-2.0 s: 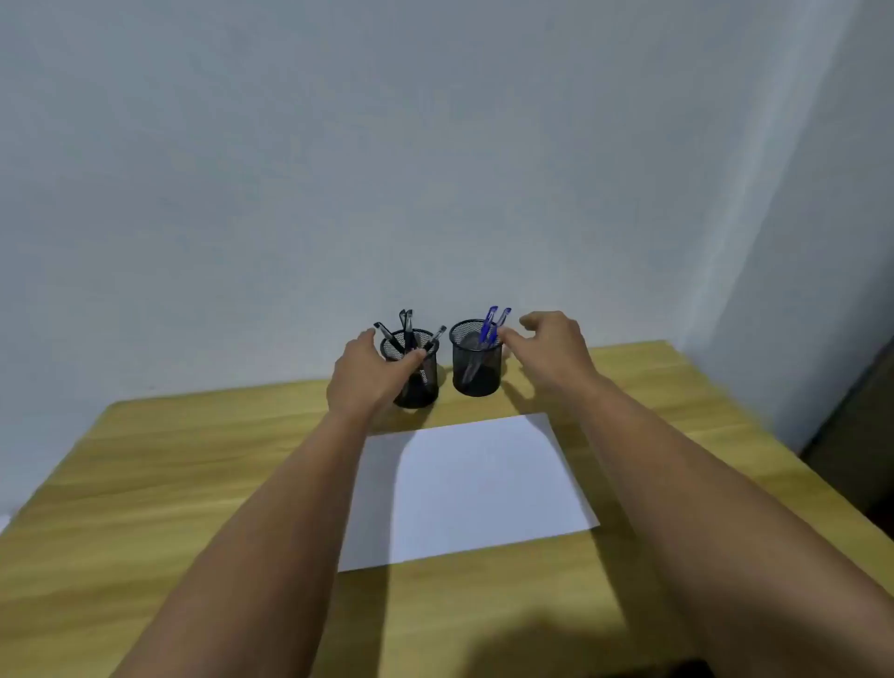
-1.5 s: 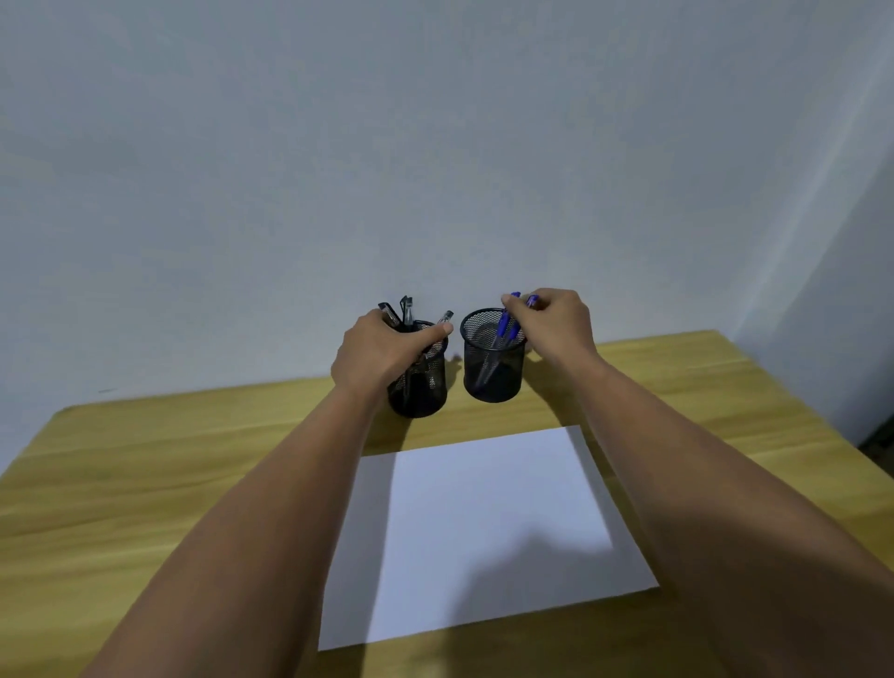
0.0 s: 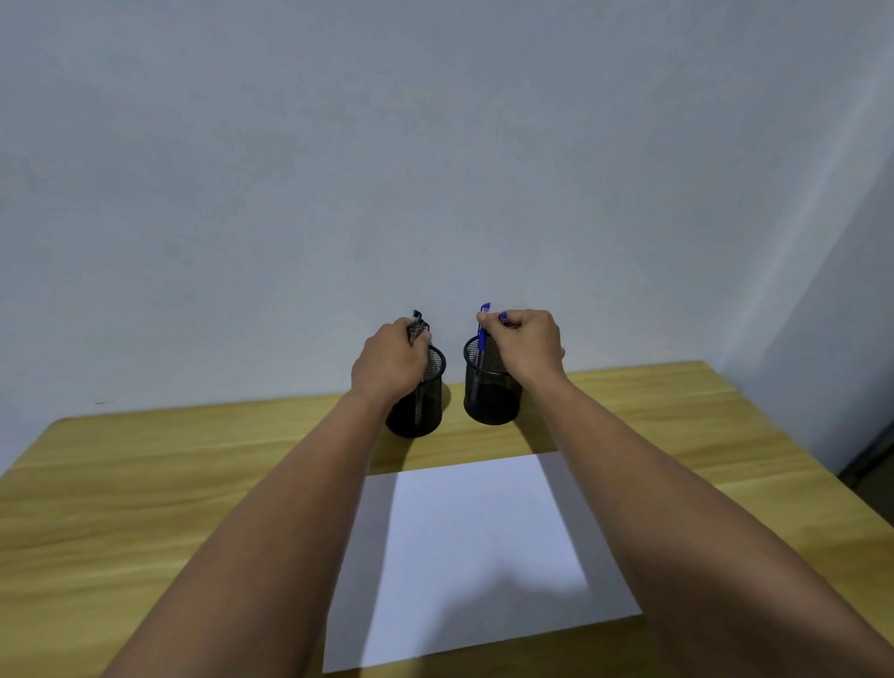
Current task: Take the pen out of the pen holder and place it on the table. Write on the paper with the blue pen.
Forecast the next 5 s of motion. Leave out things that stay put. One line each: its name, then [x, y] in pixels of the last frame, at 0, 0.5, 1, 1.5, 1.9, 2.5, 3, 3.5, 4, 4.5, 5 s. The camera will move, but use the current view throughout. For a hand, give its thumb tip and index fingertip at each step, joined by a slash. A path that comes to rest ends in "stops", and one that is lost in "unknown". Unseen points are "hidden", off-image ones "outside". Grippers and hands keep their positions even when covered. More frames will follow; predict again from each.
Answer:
bunch of black pens: [419, 355] [388, 314] [164, 417] [163, 559] [172, 562] [178, 567] stops
blue pen: [504, 333] [506, 314] [356, 386] [290, 520] [285, 520] [246, 535] [293, 485] [399, 480] [439, 458] [510, 445] [429, 501]
blue pen: [482, 345] [478, 306] [304, 389] [229, 536] [219, 532] stops
left hand: [424, 329]/[419, 334] [383, 272]/[388, 284] [206, 332]/[223, 354] [205, 484]/[191, 491] [194, 499]/[182, 476] [201, 532]/[197, 508] [233, 494]/[232, 430] [357, 526]/[355, 545] [396, 497]/[384, 548] [297, 517]/[287, 523] [364, 546]/[349, 486]
right hand: [482, 309]/[484, 335] [478, 261]/[481, 295] [301, 313]/[305, 336] [254, 482]/[267, 481] [269, 488]/[278, 448] [227, 543]/[268, 527] [283, 488]/[304, 501] [374, 479]/[367, 505] [442, 442]/[424, 461] [487, 436]/[475, 453] [415, 516]/[418, 493]

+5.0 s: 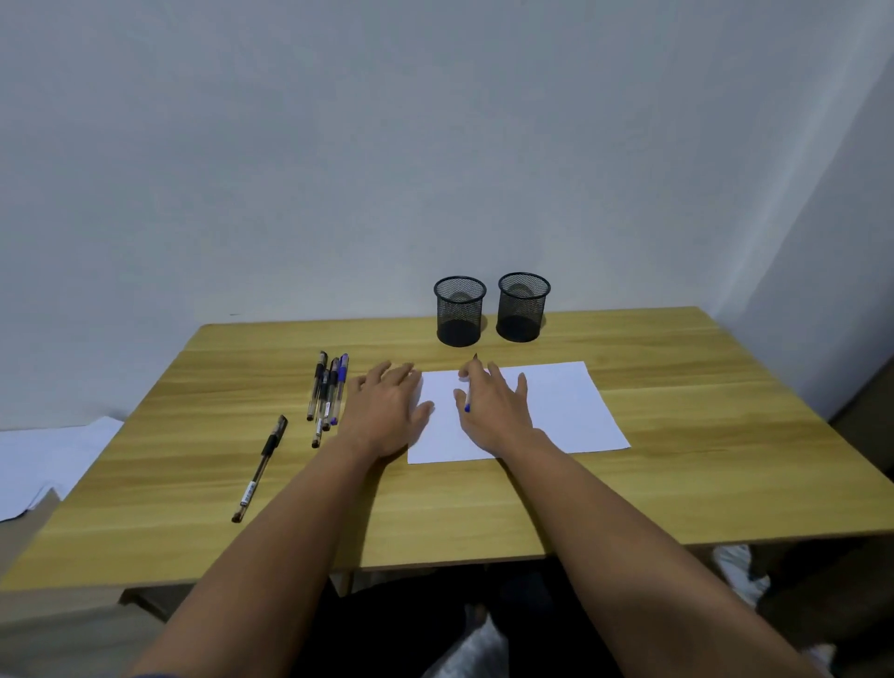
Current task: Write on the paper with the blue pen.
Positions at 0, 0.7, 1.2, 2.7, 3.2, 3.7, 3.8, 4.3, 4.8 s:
blue pen: [471, 384] [493, 388] [484, 349] [456, 356] [454, 359] [470, 351] [467, 348] [463, 357] [460, 360]
left hand: [429, 402]/[416, 369] [443, 414]/[428, 375] [441, 423]/[422, 375] [441, 422]/[423, 374] [441, 421]/[422, 373] [435, 412]/[422, 372] stops
right hand: [462, 391]/[464, 379] [483, 394]/[483, 380] [477, 333]/[465, 331] [431, 362]/[441, 380] [430, 358]/[439, 379] [440, 350]/[453, 364] [437, 351]/[450, 365] [434, 356]/[444, 374] [430, 359]/[441, 379]

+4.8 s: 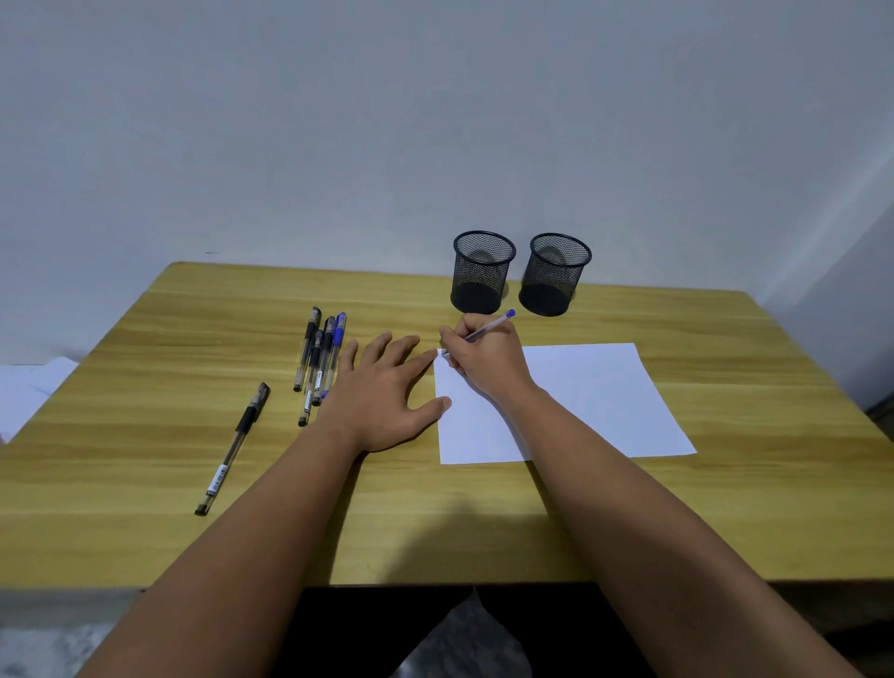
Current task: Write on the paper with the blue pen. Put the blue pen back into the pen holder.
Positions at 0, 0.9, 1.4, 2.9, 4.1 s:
blue pen: [479, 333] [484, 329] [487, 327] [497, 337] [514, 347]
left hand: [446, 396]/[435, 345] [446, 396]/[435, 345] [446, 396]/[435, 345] [388, 352]/[388, 356] [454, 305]/[449, 295]
right hand: [443, 329]/[456, 353] [455, 326]/[465, 350] [461, 327]/[473, 349] [488, 331]/[485, 337] [507, 347]/[500, 347]

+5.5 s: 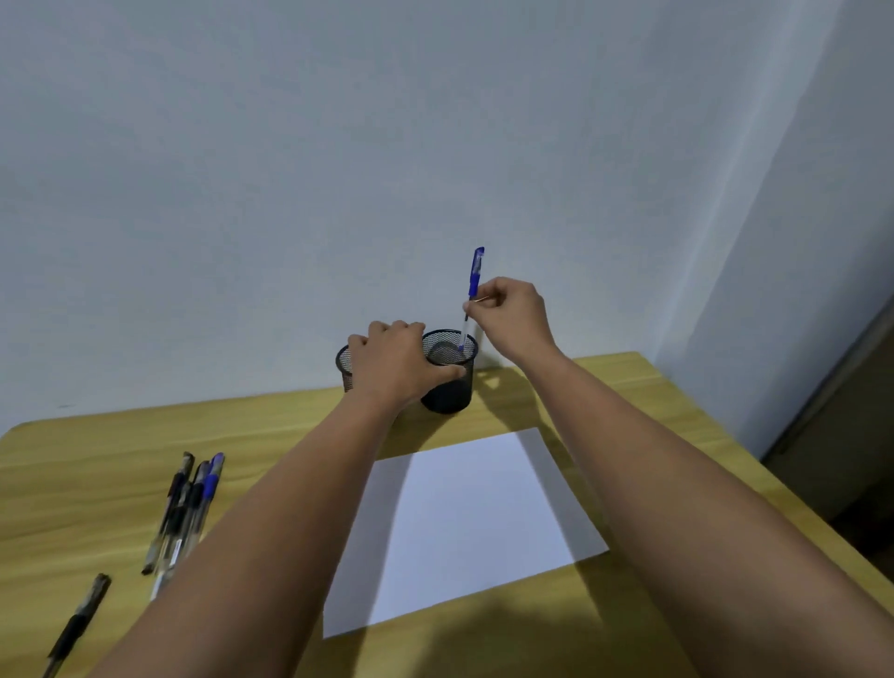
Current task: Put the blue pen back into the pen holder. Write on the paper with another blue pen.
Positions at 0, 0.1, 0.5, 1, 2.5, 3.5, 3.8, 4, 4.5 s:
blue pen: [471, 298] [467, 305] [452, 343] [445, 356] stops
blue pen: [204, 502] [204, 502] [204, 502] [204, 502] [244, 475] [403, 425] [419, 390] [470, 361] [424, 439]
left hand: [467, 370]/[422, 349] [470, 367]/[421, 357] [462, 369]/[428, 358] [435, 355]/[389, 341] [210, 480]/[222, 440] [357, 446]/[352, 487] [346, 436]/[340, 486] [300, 461]/[287, 504] [329, 509]/[322, 476]
right hand: [468, 306]/[471, 302] [464, 315]/[467, 311] [460, 335]/[461, 328] [466, 312]/[467, 301] [253, 479]/[258, 471] [404, 403]/[392, 426] [423, 381]/[413, 388] [469, 357]/[458, 369] [400, 428]/[392, 438]

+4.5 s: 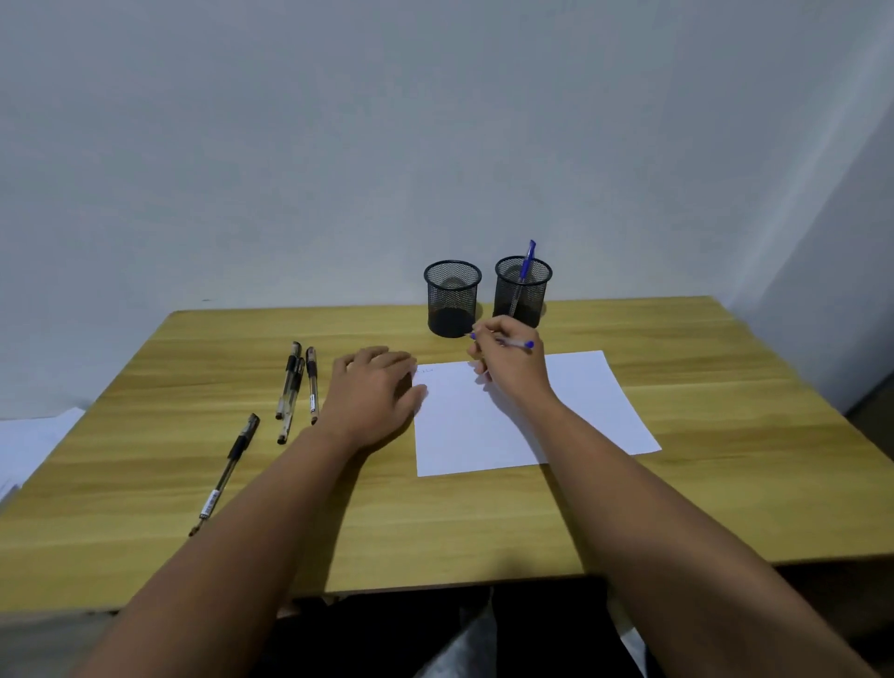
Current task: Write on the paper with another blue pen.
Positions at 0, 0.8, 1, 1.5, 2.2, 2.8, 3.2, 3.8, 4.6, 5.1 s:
blue pen: [503, 340] [483, 347] [481, 349] [476, 351] [477, 349] [477, 350] [480, 349] stops
right hand: [481, 333]/[473, 339] [442, 337]/[455, 366] [447, 346]/[458, 367] [442, 349]/[454, 372] [446, 347]/[458, 369] [447, 348]/[457, 369] [454, 348]/[460, 369] [455, 350]/[464, 370] [458, 351]/[467, 371] [463, 350]/[471, 370]

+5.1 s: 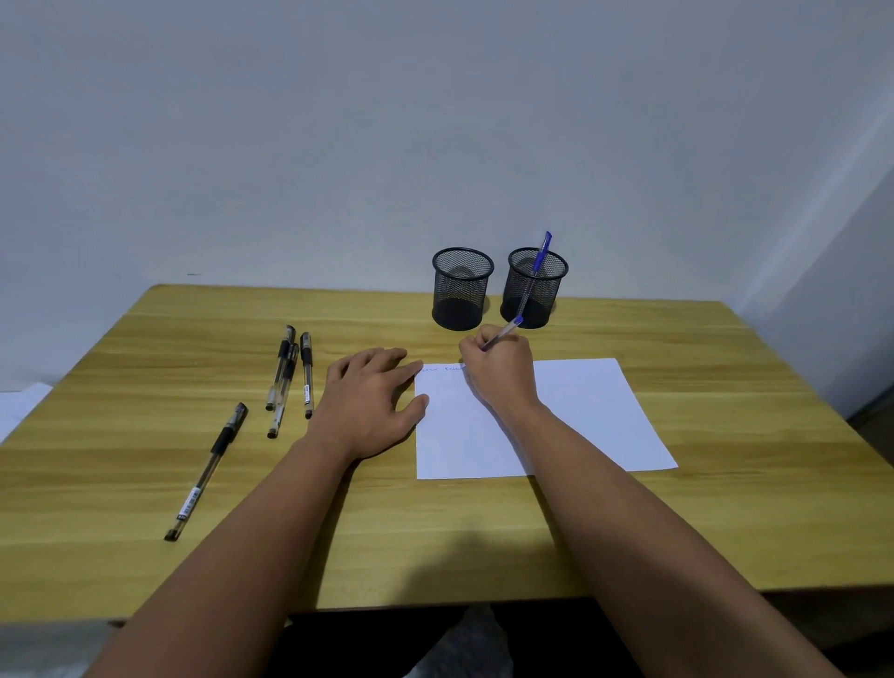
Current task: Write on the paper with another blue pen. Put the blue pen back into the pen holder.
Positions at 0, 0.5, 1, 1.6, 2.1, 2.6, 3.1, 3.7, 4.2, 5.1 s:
blue pen: [493, 341] [509, 337] [512, 320] [491, 325] [483, 336] [496, 329] [487, 325] [470, 358] [570, 272] [542, 262]
left hand: [422, 397]/[418, 362] [422, 397]/[420, 362] [423, 395]/[420, 357] [389, 375]/[389, 369] [403, 348]/[410, 343] [407, 340]/[415, 334] [421, 321]/[421, 312] [430, 308]/[434, 312] [528, 261]/[506, 237] [560, 285]/[513, 275]
right hand: [470, 344]/[479, 367] [483, 341]/[493, 358] [473, 313]/[489, 334] [473, 320]/[471, 325] [478, 332]/[471, 337] [486, 322]/[483, 329] [485, 322]/[491, 325] [461, 366]/[457, 367] [563, 273]/[566, 275] [554, 246]/[552, 248]

